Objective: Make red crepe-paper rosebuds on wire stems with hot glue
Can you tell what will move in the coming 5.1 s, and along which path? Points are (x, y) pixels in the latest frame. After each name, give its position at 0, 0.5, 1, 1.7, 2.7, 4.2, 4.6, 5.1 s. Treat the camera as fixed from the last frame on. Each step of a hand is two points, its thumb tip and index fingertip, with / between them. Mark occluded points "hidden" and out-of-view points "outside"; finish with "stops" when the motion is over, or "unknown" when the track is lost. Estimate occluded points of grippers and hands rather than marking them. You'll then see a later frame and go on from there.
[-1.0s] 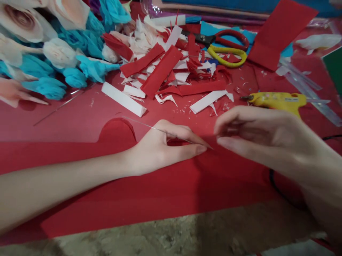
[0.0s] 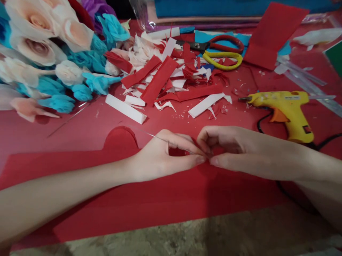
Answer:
red crepe-paper bud on a wire stem: (207, 161) (208, 157) (209, 158) (211, 146) (228, 157) hidden hidden (230, 187)
left hand: (203, 160)/(208, 166) (203, 157)/(210, 162) (204, 158)/(215, 163) (201, 145)/(210, 147) unknown
right hand: (210, 159)/(207, 155) (208, 157)/(208, 156) (212, 159)/(209, 157) (222, 138)/(220, 144) (252, 154)/(249, 173) unknown

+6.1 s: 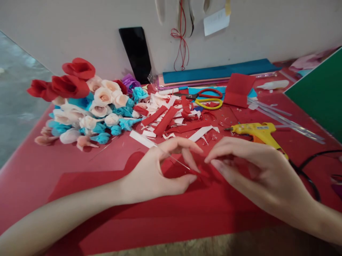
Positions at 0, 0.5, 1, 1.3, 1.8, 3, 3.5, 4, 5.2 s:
red crepe-paper bud on a wire stem: (202, 178) (204, 204) (198, 226) (196, 178) (193, 165) (191, 160) (191, 159) (195, 168) (198, 172)
left hand: (193, 180)/(201, 154) (196, 202)/(205, 152) (199, 234)/(221, 166) (192, 162)/(206, 150) (195, 170)/(201, 163) (191, 164)/(194, 163) (190, 163)/(196, 161) (194, 171)/(202, 168) (200, 175)/(203, 174)
right hand: (216, 166)/(208, 168) (208, 188)/(196, 189) (204, 198)/(199, 202) (211, 173)/(202, 176) (212, 166)/(208, 168) (241, 119)/(232, 99) unknown

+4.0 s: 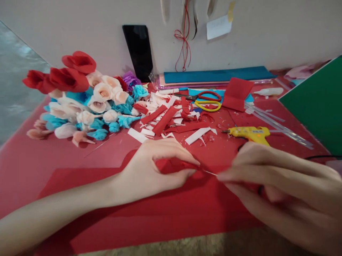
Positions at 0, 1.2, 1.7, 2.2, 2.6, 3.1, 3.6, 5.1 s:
red crepe-paper bud on a wire stem: (193, 166) (196, 171) (192, 171) (195, 174) (194, 173) (195, 173) (195, 173) (193, 167)
left hand: (193, 170)/(201, 167) (198, 174)/(201, 173) (197, 178)/(199, 177) (198, 178)/(202, 177) (198, 177)/(203, 176) (199, 176)/(204, 177) (198, 176)/(202, 175) (196, 171)/(199, 169)

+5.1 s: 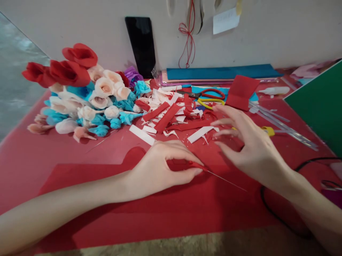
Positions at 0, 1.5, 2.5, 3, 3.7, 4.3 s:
red crepe-paper bud on a wire stem: (197, 166) (196, 163) (193, 159) (192, 157) (191, 156) (189, 153)
yellow hot glue gun: (267, 132) (267, 132) (267, 132) (267, 132) (267, 132) (258, 135)
left hand: (200, 171)/(203, 169) (196, 166)/(198, 166) (194, 162)/(195, 162) (191, 159)/(194, 159) (191, 159)/(194, 159) (190, 155)/(190, 155)
right hand: (218, 139)/(212, 117) (206, 169)/(203, 171) (229, 130)/(226, 127) (218, 155)/(214, 152) (199, 160)/(199, 161) (264, 137)/(265, 130)

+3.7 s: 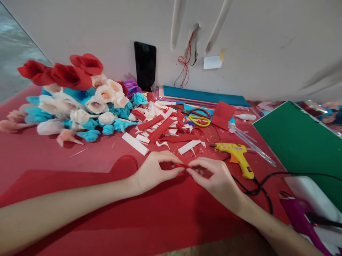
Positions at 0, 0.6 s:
right hand: (189, 170)/(188, 171) (239, 153)/(240, 147)

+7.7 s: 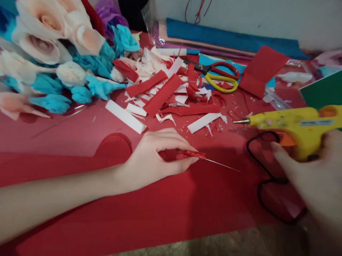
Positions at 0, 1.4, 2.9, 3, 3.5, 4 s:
red crepe-paper bud on a wire stem: (194, 154) (192, 156) (196, 164) (197, 165) (194, 169) (196, 173)
yellow hot glue gun: (299, 127) (288, 133) stops
left hand: (194, 158)/(196, 155) (194, 162)/(196, 158) (195, 170)/(207, 165) (196, 171)/(208, 167) (197, 174)/(206, 172) (197, 180)/(203, 177)
right hand: (271, 145)/(300, 143) (208, 161)/(206, 158) (210, 166)/(205, 170) (209, 168)/(205, 173) (205, 172)/(207, 180) (204, 174)/(205, 183)

